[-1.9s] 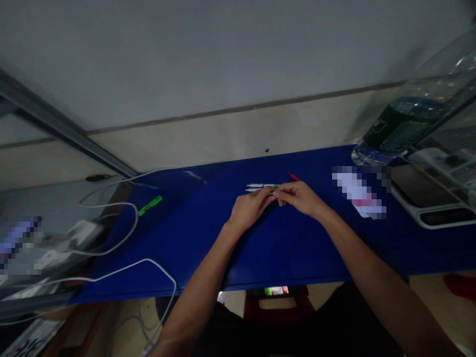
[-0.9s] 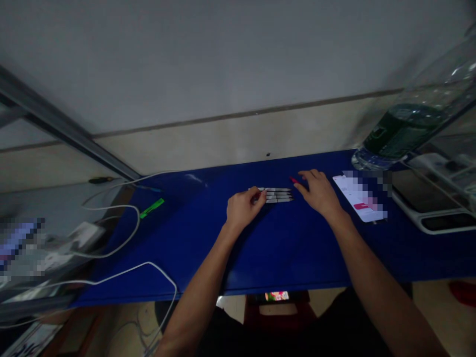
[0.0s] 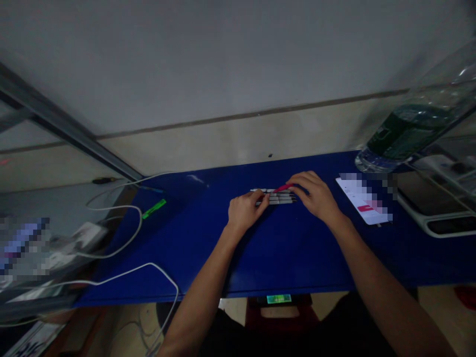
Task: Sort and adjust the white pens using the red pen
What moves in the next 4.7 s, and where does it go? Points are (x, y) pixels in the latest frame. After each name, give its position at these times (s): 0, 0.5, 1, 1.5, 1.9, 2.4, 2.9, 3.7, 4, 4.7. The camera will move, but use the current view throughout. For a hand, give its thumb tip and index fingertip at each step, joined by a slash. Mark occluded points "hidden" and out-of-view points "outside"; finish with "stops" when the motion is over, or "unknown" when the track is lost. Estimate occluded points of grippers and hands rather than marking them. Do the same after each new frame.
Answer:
red pen: (286, 186) (283, 190) (277, 195) (275, 196) (278, 201) (276, 198) (277, 195) hidden hidden (256, 189)
left hand: (269, 196)/(263, 199) (270, 197)/(267, 199) (275, 200)/(273, 195) (273, 200)/(271, 202) (274, 201)/(272, 203) (275, 201)/(275, 204) (274, 199)/(272, 205) (281, 204)/(283, 205) (280, 204)/(283, 203) (257, 186)/(260, 184)
right hand: (290, 188)/(285, 187) (288, 190)/(281, 190) (277, 197)/(277, 204) (278, 197)/(279, 199) (278, 197)/(282, 205) (278, 197)/(280, 200) (277, 199)/(278, 200) (279, 196)/(286, 208) (279, 197)/(284, 206) (269, 210)/(262, 193)

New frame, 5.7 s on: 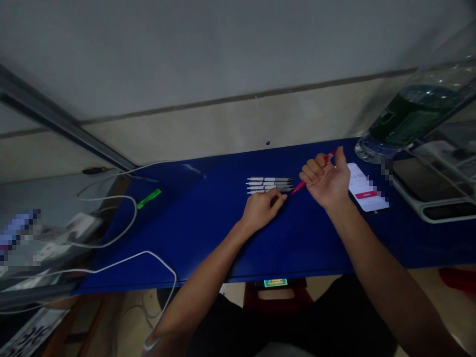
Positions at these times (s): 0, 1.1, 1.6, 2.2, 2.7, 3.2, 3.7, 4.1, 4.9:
left hand: (286, 197)/(281, 202) (255, 177)/(251, 187) (257, 177)/(253, 187) (258, 179)/(254, 187) (259, 179)/(255, 188) (260, 180)/(256, 188) (261, 180)/(256, 189) (261, 180)/(257, 189) (264, 182)/(260, 190)
right hand: (347, 147)/(318, 169) (335, 152)/(331, 171) (337, 150)/(331, 172) (333, 150)/(331, 173) (331, 151)/(329, 172) stops

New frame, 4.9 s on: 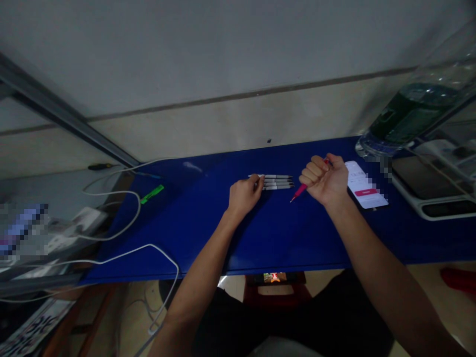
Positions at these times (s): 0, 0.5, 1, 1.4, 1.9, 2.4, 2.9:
red pen: (309, 180) (309, 179) (295, 173) (268, 168) (258, 175) (225, 166) (207, 173)
left hand: (264, 179)/(260, 186) (268, 182)/(263, 190) (286, 190)/(287, 193) (252, 163)/(257, 176) (259, 167)/(264, 172) (224, 158)/(229, 162) (209, 176)/(207, 176)
right hand: (327, 150)/(329, 170) (328, 146)/(328, 169) (323, 142)/(309, 161) (287, 168)/(287, 168) (275, 184)/(267, 180) (271, 187)/(264, 181) (282, 176)/(276, 166)

